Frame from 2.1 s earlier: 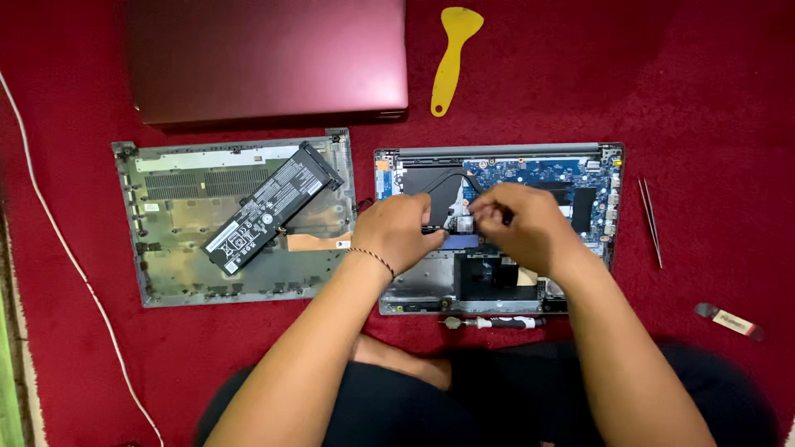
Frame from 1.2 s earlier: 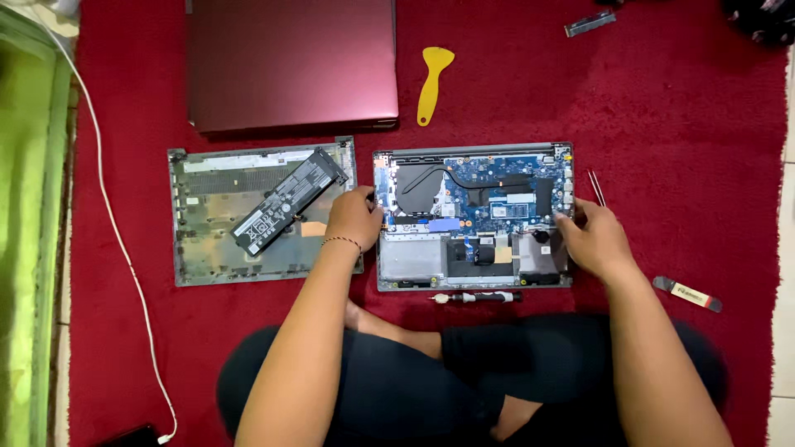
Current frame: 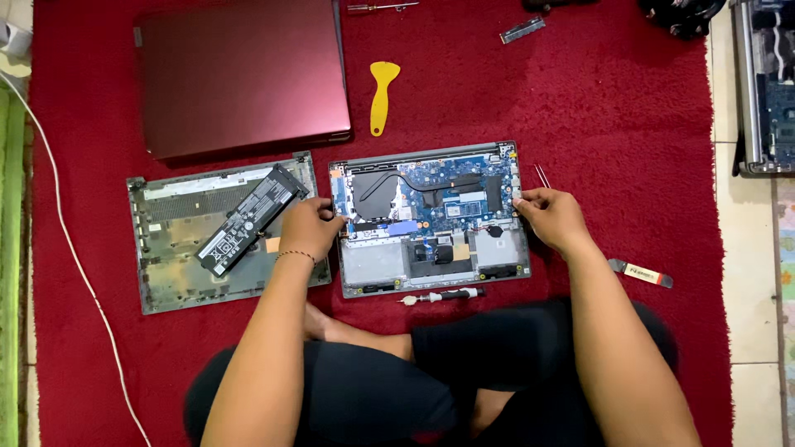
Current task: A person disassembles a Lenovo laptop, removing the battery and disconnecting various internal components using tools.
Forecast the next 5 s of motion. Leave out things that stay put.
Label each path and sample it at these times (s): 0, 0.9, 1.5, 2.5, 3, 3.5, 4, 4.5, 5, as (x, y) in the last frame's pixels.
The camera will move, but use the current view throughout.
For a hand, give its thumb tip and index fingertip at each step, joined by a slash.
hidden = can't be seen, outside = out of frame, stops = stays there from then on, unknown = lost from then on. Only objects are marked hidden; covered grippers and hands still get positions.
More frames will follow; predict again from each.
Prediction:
black laptop battery: (252, 220) (252, 220) (252, 220) (252, 213) (259, 212) (315, 183) (407, 221) (418, 204) (430, 205)
left hand: (342, 220)/(330, 205) (312, 253)/(302, 237) (316, 247)/(306, 229) (268, 240)/(260, 225) (262, 235)/(248, 199) (337, 233)/(295, 188) (386, 233)/(375, 218) (375, 208)/(374, 207) (382, 227)/(362, 178)
right hand: (517, 206)/(520, 198) (491, 241)/(498, 225) (491, 242)/(498, 231) (496, 238)/(498, 223) (493, 228)/(494, 218) (470, 235)/(467, 215) (455, 262)/(449, 239) (450, 239)/(459, 190) (477, 227)/(469, 180)

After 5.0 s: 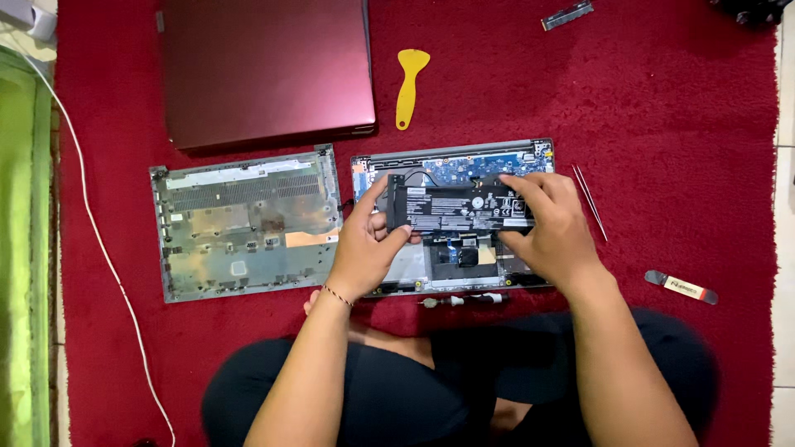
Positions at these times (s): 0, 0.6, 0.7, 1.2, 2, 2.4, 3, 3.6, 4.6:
black laptop battery: (461, 209) (469, 203) (470, 199) (475, 231) (453, 229) (467, 257) (464, 263) (450, 232) (488, 259)
black wired coin cell battery: (527, 235) (527, 235) (527, 235) (527, 235) hidden hidden hidden hidden (544, 234)
left hand: (409, 231)/(390, 177) (414, 228)/(410, 197) (416, 233)/(413, 199) (479, 277)/(463, 201) (423, 221)/(424, 237) (412, 255)/(404, 255) (411, 259)/(408, 266) (433, 275)/(421, 201) (437, 282)/(443, 243)
right hand: (510, 232)/(505, 182) (501, 222)/(514, 180) (501, 222)/(517, 179) (440, 259)/(460, 215) (473, 261)/(479, 206) (503, 282)/(490, 234) (500, 281)/(489, 243) (463, 274)/(473, 219) (543, 250)/(538, 229)

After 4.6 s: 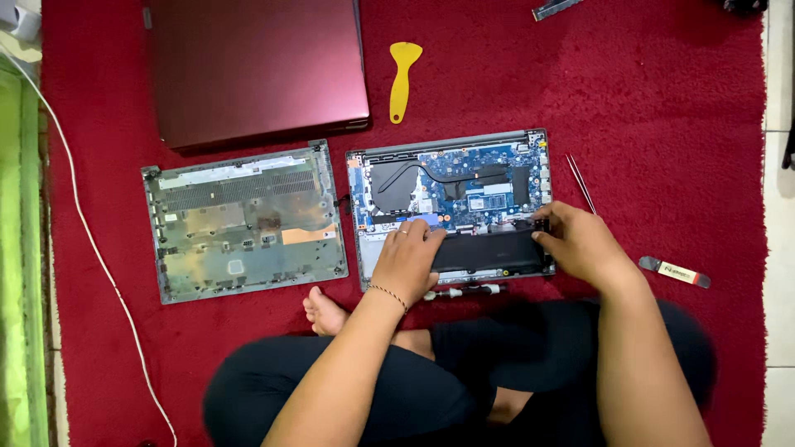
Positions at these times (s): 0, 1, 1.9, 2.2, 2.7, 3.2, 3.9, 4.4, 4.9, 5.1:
black wired coin cell battery: (539, 225) (538, 220) (557, 217) (558, 218) (557, 217) (540, 209) hidden hidden hidden hidden
left hand: (434, 276)/(440, 236) (438, 273)/(439, 234) (449, 271)/(452, 239) stops
right hand: (539, 241)/(533, 220) (538, 235)/(534, 219) (562, 230)/(558, 215) (565, 231)/(558, 218) (559, 231)/(557, 217) (534, 221)/(534, 211) (513, 224)/(534, 221) (527, 220)/(532, 220) stops

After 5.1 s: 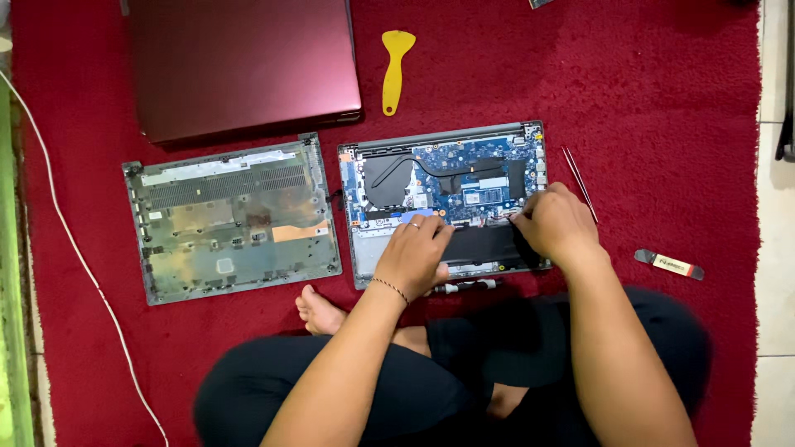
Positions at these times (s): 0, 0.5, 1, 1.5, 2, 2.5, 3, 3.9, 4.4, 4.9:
black laptop battery: (487, 245) (487, 243) (486, 243) (486, 243) (486, 244) (486, 243) (485, 243) (478, 243) (540, 236) (522, 240)
black wired coin cell battery: hidden hidden (527, 200) (525, 199) (529, 206) (530, 209) (518, 215) stops
left hand: (444, 267)/(448, 233) (442, 260)/(449, 230) (443, 265)/(446, 233) (445, 268)/(446, 237) (448, 269)/(447, 234) (441, 268)/(445, 231) (441, 269)/(443, 229) (449, 265)/(456, 228) (490, 289)/(476, 216) (465, 281)/(460, 236)
right hand: (521, 220)/(524, 217) (524, 215)/(527, 217) (524, 205)/(526, 203) (523, 204)/(523, 198) (526, 215)/(524, 213) (524, 218)/(532, 209) (537, 238)/(536, 210) (488, 268)/(494, 224) (506, 273)/(519, 216) (550, 255)/(550, 227)

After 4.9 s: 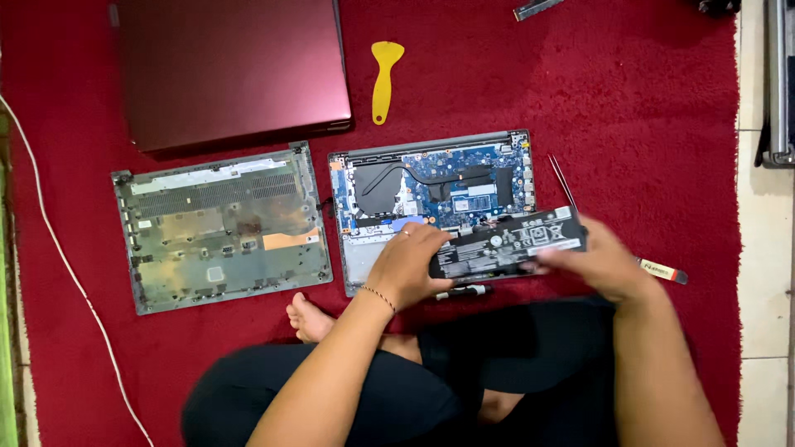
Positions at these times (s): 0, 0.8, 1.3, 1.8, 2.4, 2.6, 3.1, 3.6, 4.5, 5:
black laptop battery: (509, 245) (473, 252) stops
left hand: (454, 285)/(449, 240) (430, 282)/(432, 240) (428, 279)/(431, 241) (426, 273)/(432, 240) (427, 277)/(431, 241) (426, 276)/(426, 240) (409, 258)/(406, 252) (407, 259)/(402, 256) (400, 249)/(406, 242) (402, 251)/(406, 239)
right hand: (536, 259)/(537, 231) (527, 249)/(533, 224) (526, 250)/(525, 226) (528, 247)/(529, 227) (552, 233)/(552, 214) (538, 237)/(543, 220) (535, 234)/(538, 219) (524, 238)/(538, 217) stops

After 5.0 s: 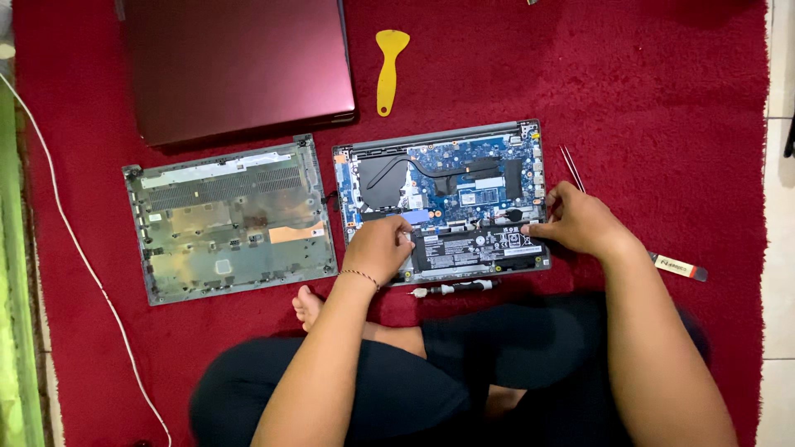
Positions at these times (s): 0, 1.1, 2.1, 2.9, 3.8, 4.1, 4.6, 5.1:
left hand: (407, 245)/(411, 233) (408, 246)/(406, 243) (414, 250)/(409, 258) (410, 252)/(412, 261) (415, 251)/(412, 261) (417, 249)/(411, 262) (412, 248)/(406, 255) (410, 244)/(403, 250)
right hand: (528, 234)/(549, 210) (503, 249)/(509, 214) (457, 273)/(453, 231) (458, 277)/(455, 232) (457, 276)/(455, 232) (461, 274)/(459, 230) (460, 275)/(456, 232) (459, 273)/(452, 233)

